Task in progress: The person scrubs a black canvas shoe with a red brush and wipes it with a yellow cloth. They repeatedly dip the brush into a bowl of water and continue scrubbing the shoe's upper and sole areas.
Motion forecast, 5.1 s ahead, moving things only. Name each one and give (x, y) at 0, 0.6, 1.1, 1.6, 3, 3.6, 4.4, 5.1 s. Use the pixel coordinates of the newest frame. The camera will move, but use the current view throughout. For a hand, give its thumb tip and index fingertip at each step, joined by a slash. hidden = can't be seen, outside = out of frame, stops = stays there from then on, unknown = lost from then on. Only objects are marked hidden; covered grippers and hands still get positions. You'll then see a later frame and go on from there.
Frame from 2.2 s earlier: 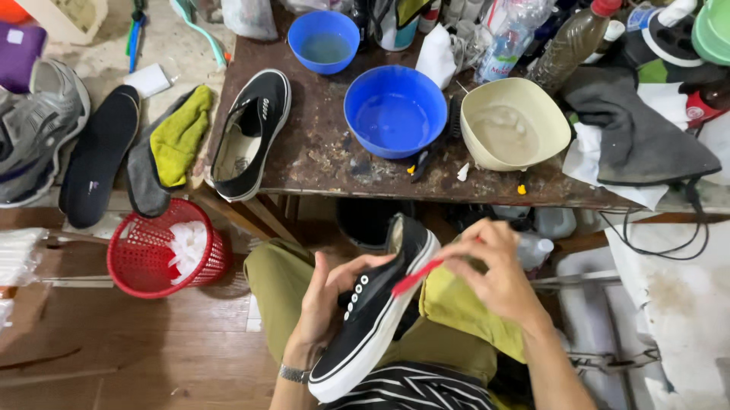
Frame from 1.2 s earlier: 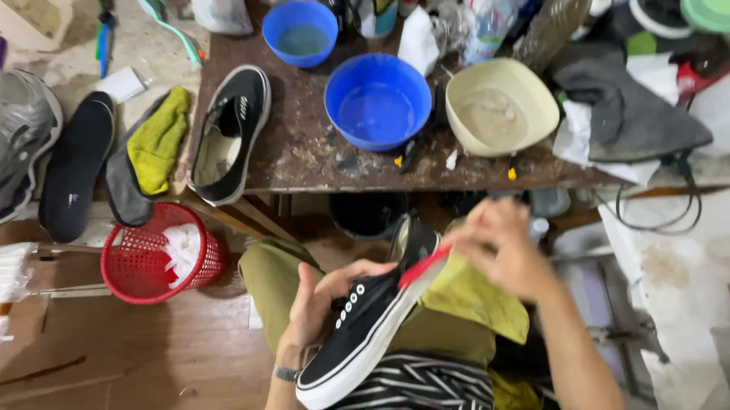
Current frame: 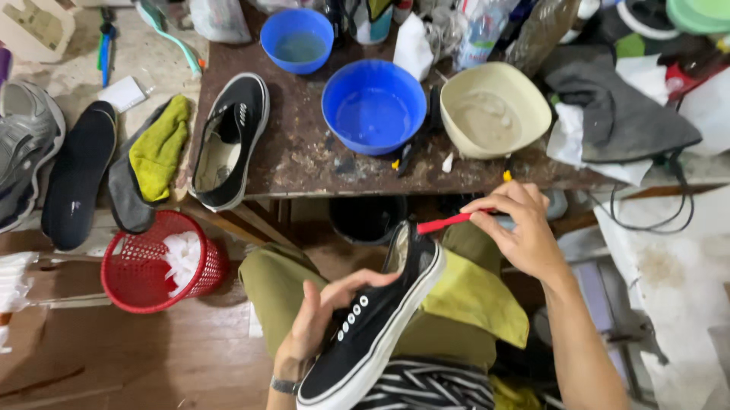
black canvas shoe with white sole: (374, 321) (376, 336) (374, 349) (362, 324) (360, 310) (347, 303) (369, 335) (370, 331)
red toothbrush: (454, 220) (449, 265) (462, 245) (427, 285) (393, 282) (509, 255) (419, 303) (416, 361)
yellow cloth: (474, 298) (474, 298) (474, 298) (474, 298) (474, 298) (474, 298) (400, 277) (389, 298)
left hand: (306, 292)/(395, 290) (309, 299)/(397, 304) (270, 312)/(383, 328) (305, 272)/(389, 288) (327, 248)/(391, 264) (301, 244)/(372, 259) (362, 252)/(412, 266) (360, 256)/(395, 250)
right hand: (472, 223)/(466, 217) (471, 258)/(457, 256) (485, 246)/(474, 244) (445, 288)/(435, 280) (416, 290)/(406, 275) (500, 280)/(514, 289) (398, 304)/(430, 311) (382, 338)/(416, 344)

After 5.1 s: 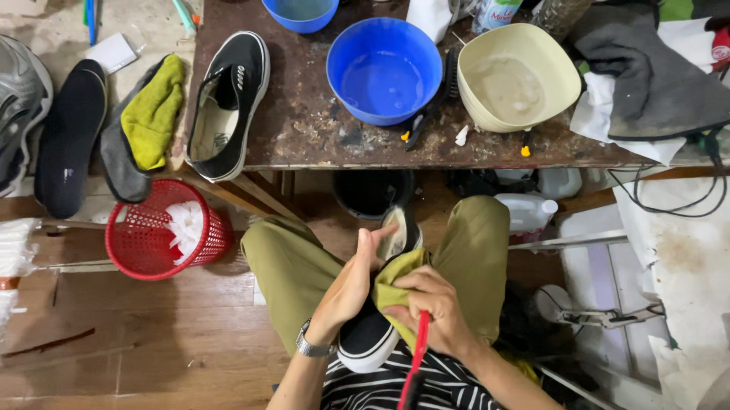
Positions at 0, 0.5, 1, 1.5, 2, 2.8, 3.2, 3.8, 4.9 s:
black canvas shoe with white sole: (373, 313) (374, 291) (374, 296) (369, 298) (363, 286) (365, 301) (376, 281) (415, 301) (482, 295)
red toothbrush: (420, 344) (429, 324) (452, 282) (500, 273) (598, 234) (417, 304) (545, 254) (528, 259) (523, 265)
yellow cloth: (397, 285) (419, 260) (433, 259) (450, 267) (481, 260) (406, 286) (471, 309) (404, 291) (404, 291)
left hand: (365, 236)/(402, 230) (323, 238)/(400, 235) (325, 230)/(386, 255) (310, 234)/(375, 269) (271, 238)/(344, 264) (323, 241)/(368, 265) (315, 235)/(354, 258) (380, 252)/(397, 275) (482, 279)/(474, 288)
right hand: (385, 319)/(420, 326) (408, 282)/(438, 301) (434, 261)/(462, 277) (444, 260)/(477, 280) (520, 232)/(540, 257) (408, 285)/(433, 302) (493, 278)/(518, 289) (516, 268)/(514, 292) (512, 285)/(501, 291)

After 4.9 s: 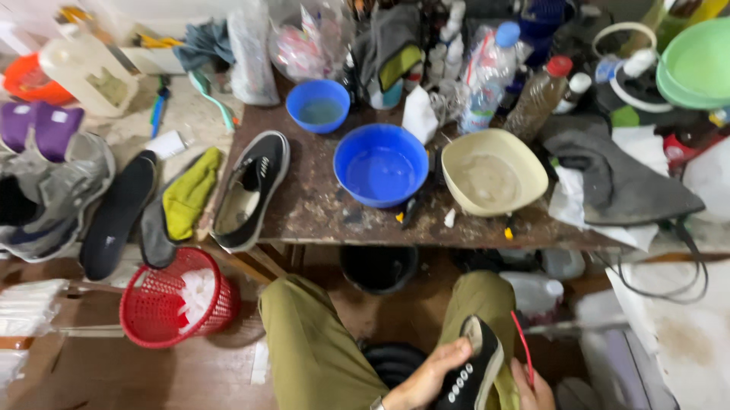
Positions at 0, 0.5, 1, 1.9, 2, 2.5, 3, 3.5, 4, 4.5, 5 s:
black canvas shoe with white sole: (473, 374) (472, 360) (467, 363) (349, 346) (333, 343) (348, 316) (366, 308) (362, 314) (347, 311) (348, 312) (339, 311)
red toothbrush: (525, 346) (526, 339) (527, 331) (423, 300) (417, 290) (427, 262) (434, 256) (427, 254) (423, 252) (417, 264) (388, 268)
left hand: (472, 356)/(465, 366) (472, 350)/(487, 348) (468, 353)/(476, 360) (344, 318)/(343, 331) (323, 314)/(328, 319) (308, 316)/(325, 322) (336, 302)/(363, 283) (324, 304)/(369, 277) (312, 300)/(359, 262) (310, 298)/(354, 262) (295, 290)/(342, 258)

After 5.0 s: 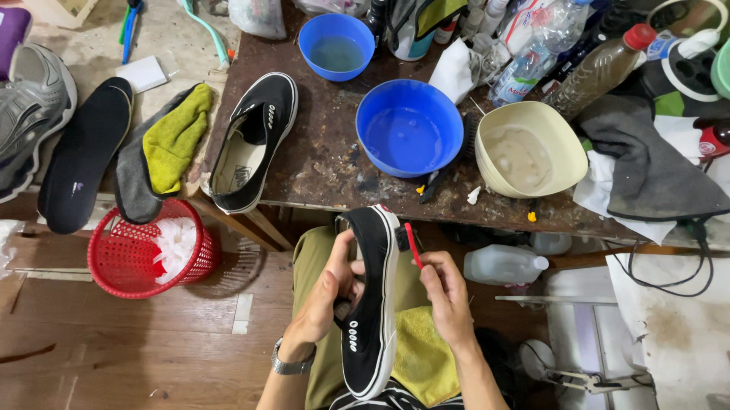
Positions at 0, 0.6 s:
red toothbrush: (414, 248) (401, 260)
left hand: (329, 280)/(371, 236) (375, 296)/(371, 236)
right hand: (427, 275)/(415, 272) (415, 285)/(417, 276)

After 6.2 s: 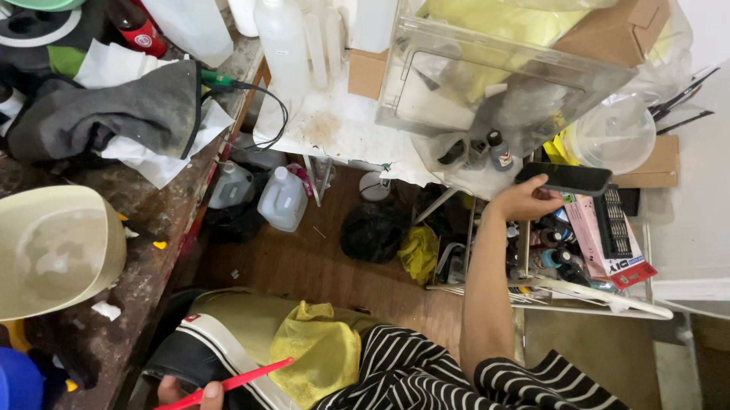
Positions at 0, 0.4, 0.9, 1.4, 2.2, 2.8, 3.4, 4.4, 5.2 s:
black canvas shoe with white sole: (217, 367) (229, 378) outside outside outside outside outside outside outside
red toothbrush: (228, 384) (212, 394) outside outside outside outside outside outside outside
black smartphone: (565, 179) (416, 156) (320, 128) (313, 136) (251, 263) stops
left hand: (222, 385)/(193, 385) (222, 397)/(183, 383) outside outside outside outside outside outside outside
right hand: (548, 187)/(544, 198) (425, 179)/(439, 171) (339, 122)/(348, 120) (343, 122)/(352, 119) outside (19, 312)/(7, 308) outside outside outside

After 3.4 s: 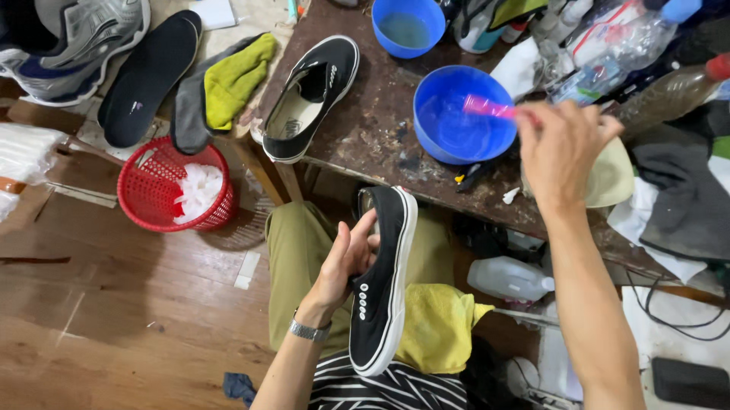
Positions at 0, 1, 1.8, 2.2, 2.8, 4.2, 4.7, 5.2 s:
black canvas shoe with white sole: (384, 280) (382, 290) (387, 285) (387, 301) (392, 303) (392, 303) (416, 281) (416, 285)
red toothbrush: (504, 112) (431, 240) (417, 270) (438, 275) (482, 228) (458, 272) (470, 271) (481, 241)
left hand: (345, 228)/(396, 211) (345, 227)/(405, 233) (347, 219)/(404, 222) (337, 234)/(417, 245) (353, 261)/(427, 270) (339, 282)/(415, 296) (331, 306)/(424, 302) (348, 252)/(413, 263)
right hand: (513, 115)/(520, 111) (458, 244)/(475, 242) (446, 276)/(445, 270) (453, 275)/(451, 269) (501, 235)/(499, 224) (476, 271)/(467, 264) (496, 272)/(487, 261) (499, 244)/(494, 237)

